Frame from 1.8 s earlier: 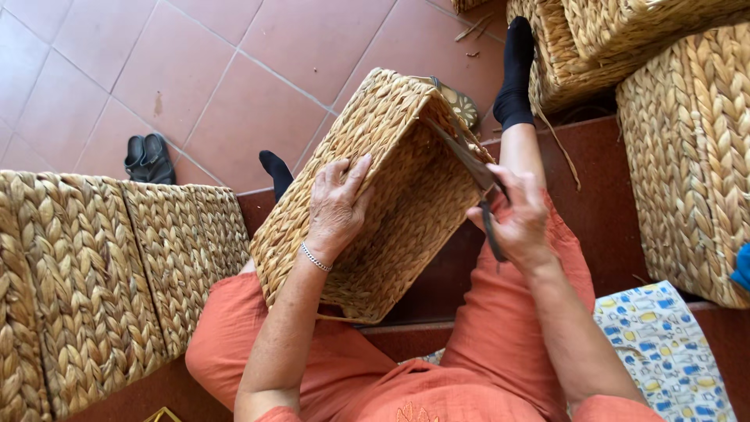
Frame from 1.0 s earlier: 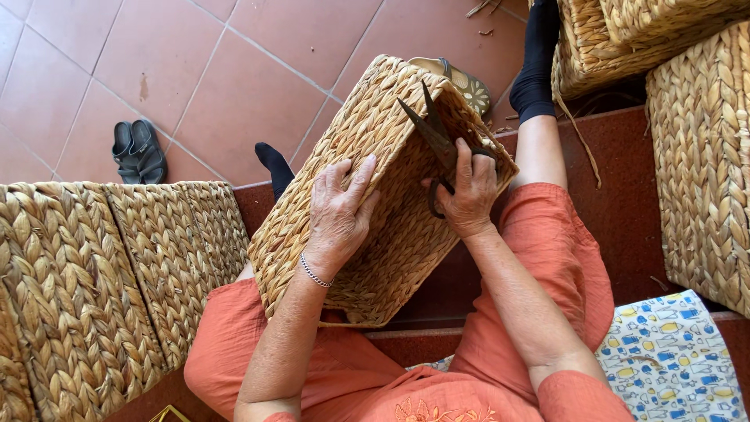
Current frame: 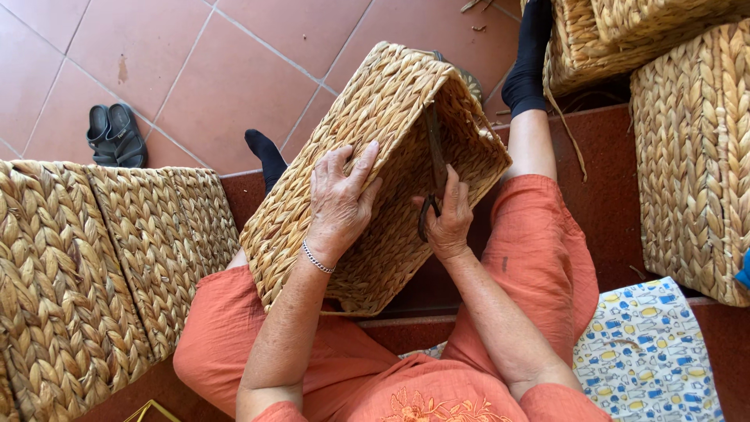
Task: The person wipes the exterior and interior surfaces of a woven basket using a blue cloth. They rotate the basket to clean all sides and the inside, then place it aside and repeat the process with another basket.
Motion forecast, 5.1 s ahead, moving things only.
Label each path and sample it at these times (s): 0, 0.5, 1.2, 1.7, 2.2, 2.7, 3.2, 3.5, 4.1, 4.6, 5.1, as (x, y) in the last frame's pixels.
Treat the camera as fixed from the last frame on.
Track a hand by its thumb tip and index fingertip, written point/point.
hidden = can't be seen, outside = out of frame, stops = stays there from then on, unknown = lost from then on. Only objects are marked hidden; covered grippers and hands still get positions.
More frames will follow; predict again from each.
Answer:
rectangular woven basket with handles: (373, 182) (370, 180) (367, 178) (364, 180) (367, 183) (375, 191) (372, 212) (363, 213) (372, 191) (366, 183) (375, 177)
large black-handled scissors: (438, 176) (455, 164) (472, 138) (477, 139) (485, 153) (627, 199) outside outside stops
blue cloth: (744, 270) (744, 270) (744, 270) (744, 270) (744, 270) (744, 270) (744, 270) (744, 270) outside (390, 121) (332, 196)
left hand: (377, 184)/(375, 144) (377, 179)/(374, 140) (379, 180)/(378, 140) (379, 177)/(378, 140) (389, 184)/(383, 146) (426, 171)/(417, 130) (367, 232)/(356, 179) (336, 276)/(312, 226) (330, 270)/(292, 239) (324, 275)/(311, 243) (330, 282)/(287, 255)
right hand: (415, 195)/(450, 165) (436, 190)/(472, 151) (464, 173)/(491, 115) (478, 165)/(500, 121) (478, 184)/(506, 131) (594, 209)/(633, 185) outside (611, 393)/(630, 413) (749, 179)/outside (410, 125)/(406, 87) (374, 179)/(344, 174)

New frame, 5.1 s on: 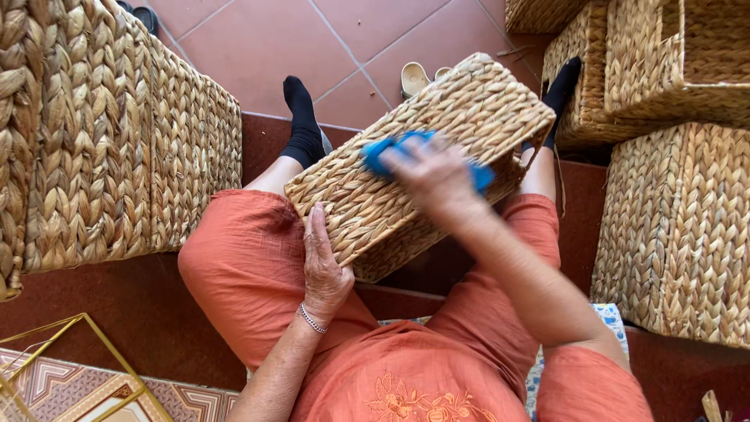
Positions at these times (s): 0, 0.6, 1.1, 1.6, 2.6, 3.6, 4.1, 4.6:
rectangular woven basket with handles: (416, 166) (420, 168) (419, 174) (417, 175) (400, 163) (431, 177) (437, 160) (450, 168)
blue cloth: (416, 158) (357, 193) (463, 114) (503, 119) (488, 112) (361, 194) (354, 181) (388, 119)
left hand: (340, 249)/(319, 209) (356, 258)/(325, 222) (365, 265)/(338, 227) (350, 267)/(338, 229) (328, 227)/(328, 193) (341, 239)/(335, 210) (339, 220)/(348, 202) (333, 206)/(356, 204)
right hand: (414, 168)/(391, 155) (354, 221)/(333, 203) (452, 130)/(438, 102) (502, 124)/(484, 111) (475, 136)/(485, 107) (372, 212)/(360, 197) (363, 203)/(350, 179) (391, 124)/(381, 102)

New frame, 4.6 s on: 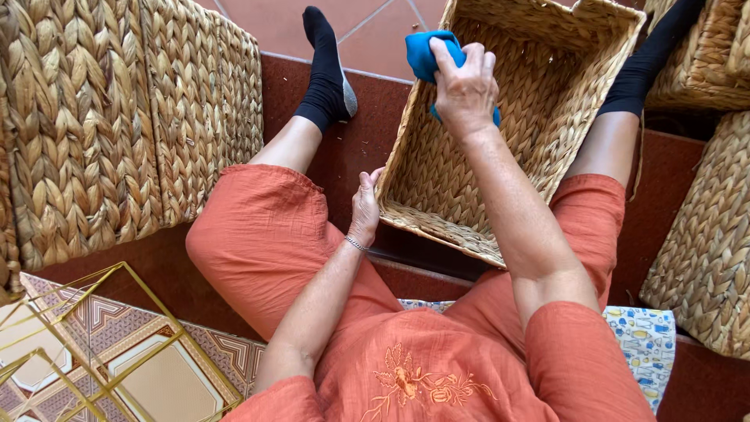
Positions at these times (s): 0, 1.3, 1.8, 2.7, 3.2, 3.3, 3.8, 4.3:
rectangular woven basket with handles: (506, 127) (500, 125) (488, 127) (486, 111) (479, 126) (478, 124) (465, 124) (465, 113)
blue cloth: (436, 61) (501, 260) (558, 172) (496, 270) (624, 188) (617, 187) (555, 177) (621, 99)
left hand: (362, 165)/(389, 161) (380, 136)/(386, 139) (384, 148)/(379, 139) (389, 139)/(384, 133) (478, 222)/(472, 191) (504, 240)/(494, 199) (455, 227)/(462, 211) (447, 228)/(453, 207)
right hand: (439, 67)/(429, 37) (498, 280)/(478, 263) (533, 186)/(567, 153) (485, 272)/(488, 244) (650, 177)/(674, 152) (641, 176)/(665, 152) (542, 193)/(569, 164) (607, 117)/(633, 82)

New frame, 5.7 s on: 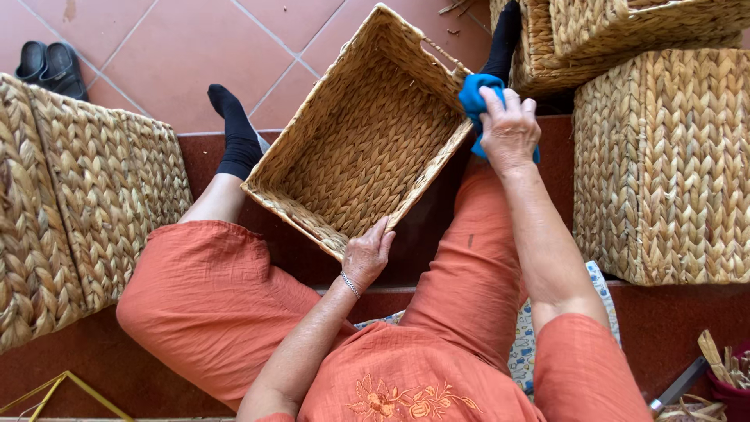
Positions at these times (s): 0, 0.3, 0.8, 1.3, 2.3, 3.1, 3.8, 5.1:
rectangular woven basket with handles: (366, 135) (370, 138) (374, 122) (378, 128) (384, 141) (380, 139) (373, 141) (373, 145)
blue cloth: (483, 103) (455, 144) (310, 218) (320, 187) (416, 171) (368, 230) (457, 132) (453, 132)
left hand: (394, 233)/(387, 214) (316, 209)/(309, 196) (269, 176)/(243, 161) (276, 175)/(254, 161) (333, 229)/(332, 233) (327, 226)/(320, 237) (380, 250)/(375, 242) (370, 258)/(375, 242)
right hand: (479, 114)/(480, 86) (454, 150)/(454, 124) (325, 240)/(293, 224) (323, 201)/(311, 171) (417, 184)/(411, 154) (382, 246)/(361, 236) (452, 151)/(451, 121) (448, 150)/(447, 118)

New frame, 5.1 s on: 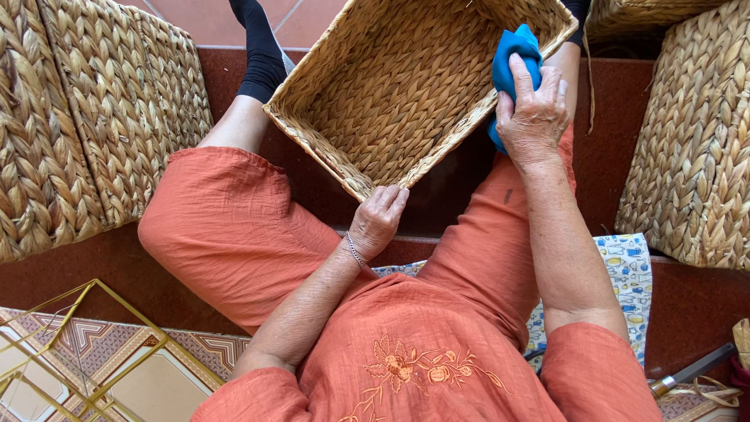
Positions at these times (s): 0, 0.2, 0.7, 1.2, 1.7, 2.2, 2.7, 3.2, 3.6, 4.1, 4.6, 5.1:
rectangular woven basket with handles: (416, 76) (415, 77) (414, 77) (404, 76) (404, 76) (404, 82) (405, 88) (401, 85) (404, 81) (406, 83) (410, 77) (403, 87)
blue cloth: (514, 68) (514, 69) (514, 64) (412, 164) (438, 146) outside (540, 21) (547, 3) (561, 46) (404, 170) (514, 99) (530, 148)
left hand: (397, 205)/(405, 189) (394, 205)/(402, 186) (409, 190)/(405, 187) (386, 198)/(382, 196) (385, 199)/(381, 197) (389, 206)/(384, 201) (399, 203)/(387, 203) (398, 201)/(384, 202) (403, 200)/(387, 202) (396, 199)/(387, 192) (399, 196)/(387, 198) (426, 182)/(421, 162)
right hand: (503, 90)/(512, 48) (501, 91)/(511, 49) (500, 90)/(511, 49) (424, 182)/(404, 165) (438, 166)/(426, 150) outside (540, 54)/(541, 0) (539, 48)/outside (564, 71)/(575, 15) (401, 202)/(388, 171) (511, 134)/(511, 96) (535, 157)/(560, 118)

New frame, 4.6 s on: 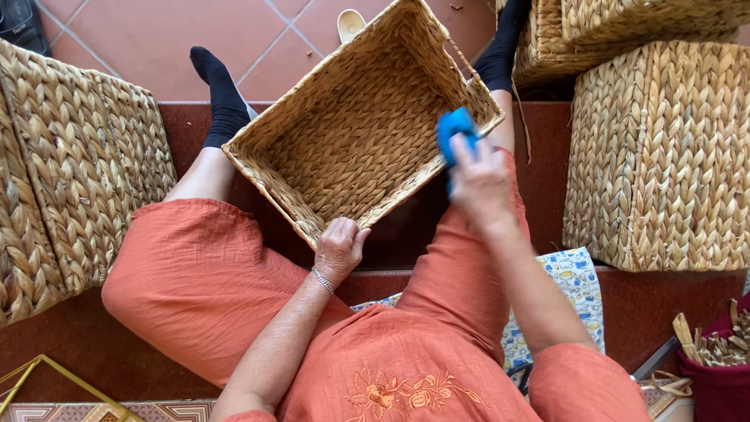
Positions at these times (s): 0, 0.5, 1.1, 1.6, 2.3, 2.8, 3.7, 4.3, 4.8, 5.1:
rectangular woven basket with handles: (366, 123) (361, 133) (356, 134) (361, 127) (363, 122) (362, 120) (387, 146) (377, 136) stops
blue cloth: (457, 138) (476, 179) (494, 149) (353, 223) (349, 225) (413, 159) (358, 160) (442, 57) (355, 130) (429, 60)
left hand: (366, 231)/(354, 234) (390, 216)/(383, 198) (430, 175)/(430, 166) (351, 247)/(339, 244) (352, 242)/(343, 233) (351, 234)/(332, 239) (268, 174)/(269, 189) (263, 152)/(272, 164) stops
right hand: (458, 168)/(454, 136) (481, 187)/(497, 154) (488, 153)/(513, 122) (366, 244)/(349, 228) (362, 245)/(348, 224) (412, 182)/(400, 162) (365, 194)/(341, 174) (435, 89)/(438, 50) (391, 151)/(364, 139) (434, 86)/(432, 48)

